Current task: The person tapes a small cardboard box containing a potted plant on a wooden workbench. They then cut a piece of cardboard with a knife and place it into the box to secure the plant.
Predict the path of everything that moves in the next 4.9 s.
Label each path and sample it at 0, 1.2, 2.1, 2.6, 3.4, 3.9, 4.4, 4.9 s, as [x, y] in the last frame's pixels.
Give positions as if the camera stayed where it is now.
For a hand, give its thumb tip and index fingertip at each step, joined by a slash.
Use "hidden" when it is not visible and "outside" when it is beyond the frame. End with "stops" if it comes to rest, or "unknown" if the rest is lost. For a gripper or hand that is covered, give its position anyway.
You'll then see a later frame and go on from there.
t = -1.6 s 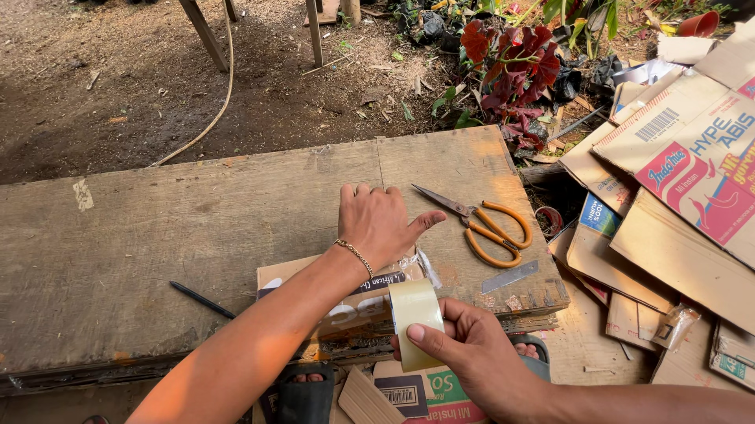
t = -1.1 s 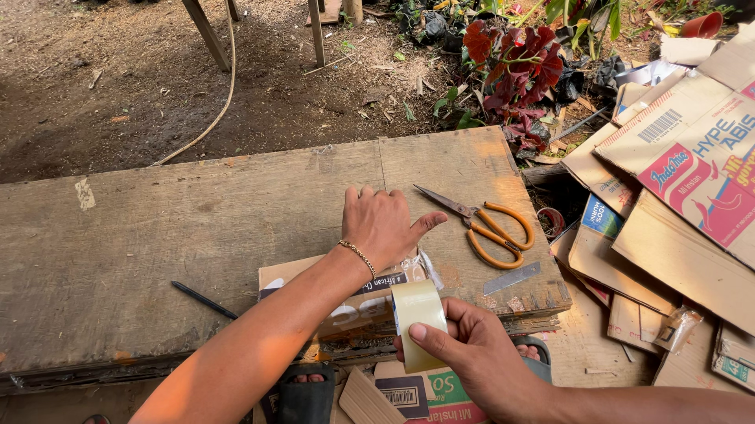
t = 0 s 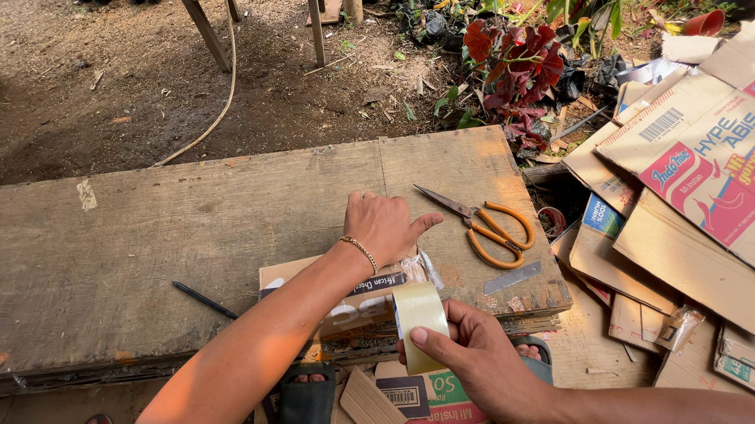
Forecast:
small printed cardboard box: [350, 296] [362, 305] [367, 296] [358, 307] [375, 275] [364, 263] [367, 273] [346, 285]
roll of clear packing tape: [420, 326] [445, 348] [440, 345] [431, 346] hidden hidden [446, 288] [419, 323]
left hand: [443, 219]/[393, 231] [447, 214]/[404, 254] [435, 257]/[413, 254] [454, 232]/[409, 264] [374, 288]/[348, 240] [328, 312]/[334, 231] [387, 321]/[386, 228] [388, 334]/[414, 234]
right hand: [417, 329]/[406, 320] [443, 354]/[426, 336] [437, 352]/[424, 334] [432, 354]/[417, 332] unknown

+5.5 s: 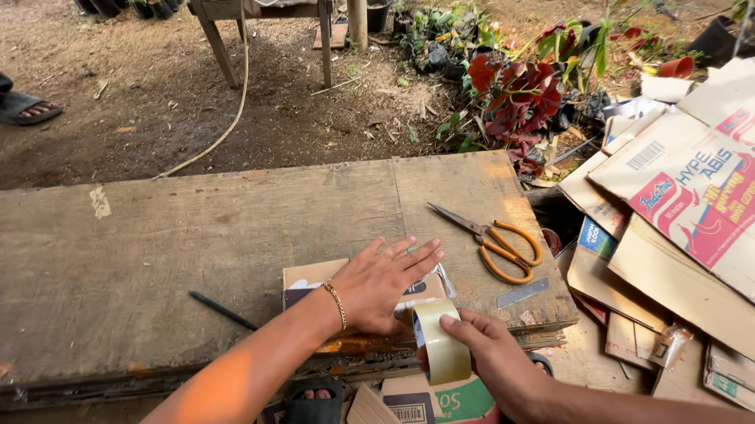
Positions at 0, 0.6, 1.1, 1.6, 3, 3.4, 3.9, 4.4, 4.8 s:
small printed cardboard box: [363, 294] [365, 294] [365, 297] [373, 321] [364, 276] [362, 273] [358, 298] [354, 282] [354, 278]
roll of clear packing tape: [441, 342] [438, 361] [434, 355] [454, 356] [437, 339] [434, 329] [435, 293] [427, 272] [430, 327]
left hand: [404, 329]/[440, 251] [404, 325]/[441, 253] [419, 323]/[456, 277] [413, 325]/[459, 282] [392, 315]/[392, 232] [393, 319]/[390, 229] [392, 312]/[378, 269] [395, 319]/[381, 232] [385, 313]/[375, 237]
right hand: [443, 317]/[427, 325] [443, 351]/[430, 356] [439, 350]/[428, 351] [460, 332]/[438, 332] [449, 324]/[433, 327] [444, 320]/[427, 324] [440, 261]/[425, 268] [433, 246]/[417, 253] [434, 311]/[422, 313]

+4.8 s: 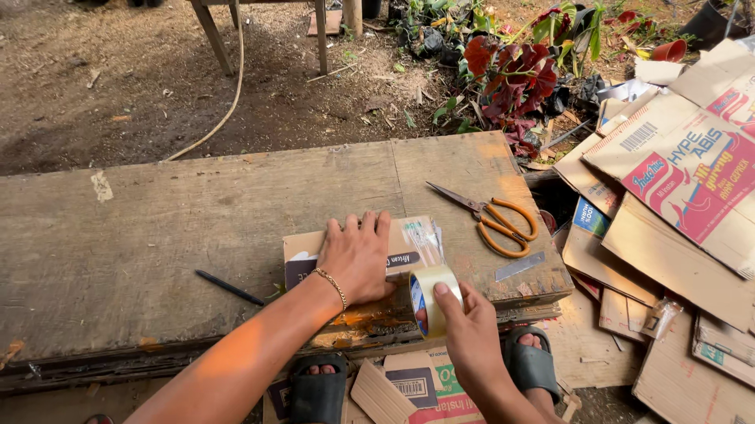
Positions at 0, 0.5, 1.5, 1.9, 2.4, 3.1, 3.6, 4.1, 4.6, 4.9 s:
small printed cardboard box: [361, 257] [362, 255] [363, 278] [361, 260] [360, 253] [364, 256] [370, 291] [368, 261] stops
roll of clear packing tape: [435, 300] [432, 301] [433, 249] [421, 223] [441, 271] [438, 293] [448, 284] [431, 237] [441, 280] [439, 311]
left hand: [391, 289]/[380, 217] [394, 290]/[379, 221] [397, 267]/[404, 233] [406, 294]/[385, 211] [401, 286]/[383, 215] [403, 287]/[390, 209] [409, 282]/[429, 230] [403, 308]/[392, 211] [398, 298]/[384, 216] [397, 299]/[381, 217]
right hand: [438, 285]/[427, 288] [434, 278]/[421, 283] [429, 220]/[416, 235] [425, 197]/[417, 220] [446, 254]/[436, 262] [446, 278]/[434, 282] [455, 251]/[447, 253] [436, 200]/[417, 219] [450, 258]/[428, 259] [445, 302]/[428, 304]

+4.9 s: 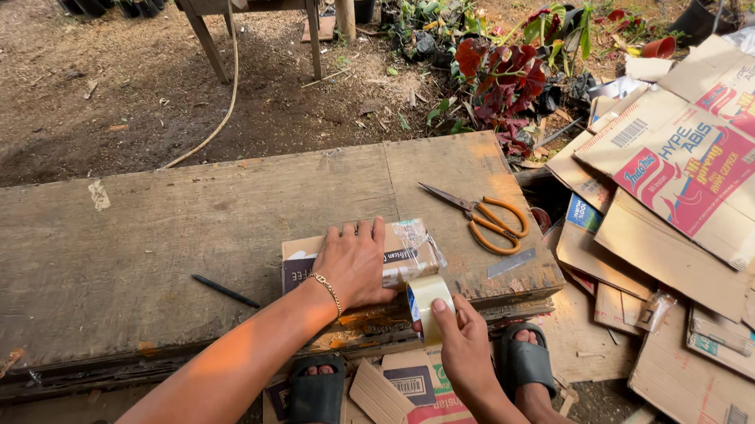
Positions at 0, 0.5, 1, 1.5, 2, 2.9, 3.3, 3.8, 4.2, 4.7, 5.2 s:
small printed cardboard box: [360, 259] [366, 292] [360, 284] [358, 250] [360, 245] [365, 257] [367, 282] [359, 263] [357, 258] [358, 260] [355, 283]
roll of clear packing tape: [431, 309] [445, 302] [428, 264] [421, 229] [434, 264] [438, 293] [437, 266] [421, 225] [436, 282] [432, 318] [429, 288]
left hand: [390, 298]/[372, 218] [409, 300]/[371, 256] [398, 272]/[412, 216] [402, 282]/[383, 206] [387, 281]/[382, 205] [398, 290]/[379, 220] [398, 289]/[385, 264] [402, 299]/[386, 215] [409, 292]/[384, 214] [392, 297]/[384, 216] [386, 288]/[382, 254]
right hand: [436, 299]/[421, 302] [449, 278]/[430, 284] [429, 226]/[411, 245] [420, 188]/[404, 216] [440, 240]/[424, 248] [444, 269]/[427, 274] [437, 230]/[424, 251] [430, 209]/[419, 225] [444, 260]/[431, 267] [433, 307]/[427, 314] [435, 266]/[426, 266]

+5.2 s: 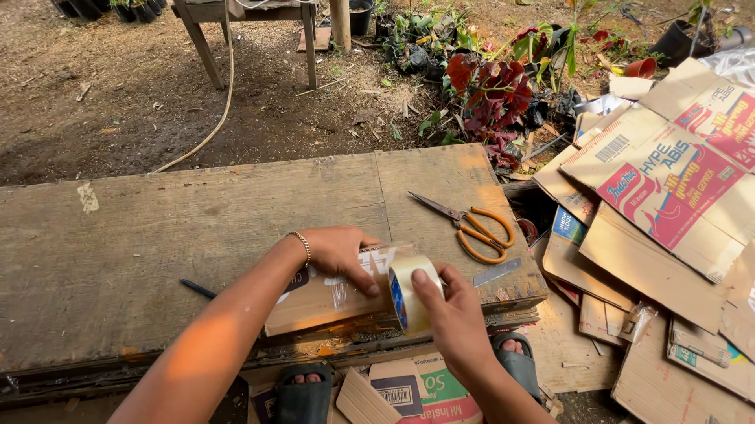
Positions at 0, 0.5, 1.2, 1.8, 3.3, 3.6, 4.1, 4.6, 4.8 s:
small printed cardboard box: [342, 289] [339, 268] [341, 264] [341, 266] [341, 266] [341, 266] [337, 263] [339, 266] [353, 267]
roll of clear packing tape: [415, 294] [408, 264] [402, 327] [408, 334] [401, 345] [402, 341] [388, 367] outside outside
flat metal cutter blade: [497, 272] [497, 272] [497, 272] hidden [427, 303] [449, 293] [455, 298] stops
left hand: [373, 294]/[370, 260] [370, 307]/[370, 224] [370, 302]/[372, 220] [405, 314]/[378, 295] [397, 326]/[385, 304] [398, 325]/[404, 309] [394, 336]/[404, 332] [409, 405]/[413, 403] [403, 411]/[407, 411]
right hand: [421, 272]/[413, 273] [413, 235]/[408, 253] [402, 304]/[423, 301] [504, 289]/[481, 277] [449, 300]/[433, 296] [448, 272]/[446, 258] [378, 288]/[378, 227] [396, 302]/[363, 232] [405, 283]/[379, 231]

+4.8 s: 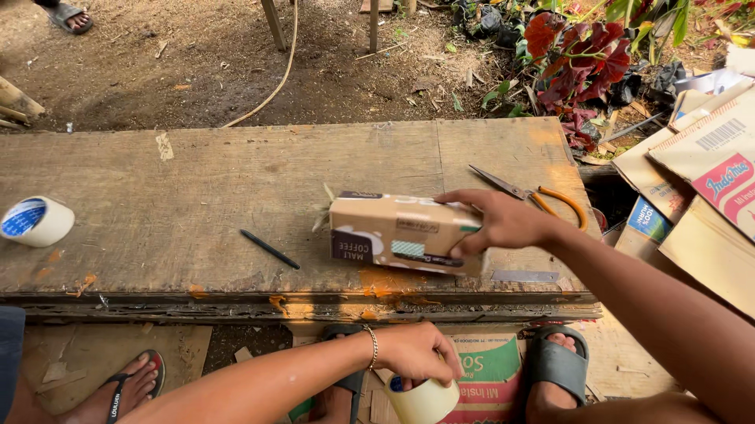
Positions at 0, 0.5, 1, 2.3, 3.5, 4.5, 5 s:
small printed cardboard box: [408, 234] [417, 231] [432, 226] [433, 228] [440, 228] [441, 256] [430, 255]
roll of clear packing tape: [422, 396] [417, 401] [445, 314] [385, 300] [390, 288] [442, 339] [455, 326]
left hand: [446, 383]/[449, 384] [440, 388]/[447, 386] [440, 304]/[455, 280] [391, 223]/[386, 216] [431, 251]/[416, 178] [443, 262]/[428, 195] [458, 261]/[428, 189]
right hand: [462, 256]/[438, 201] [447, 235]/[439, 206] [457, 269]/[445, 209] [384, 310]/[384, 308] [386, 301]/[386, 306] [456, 358]/[457, 345] [469, 332]/[474, 315]

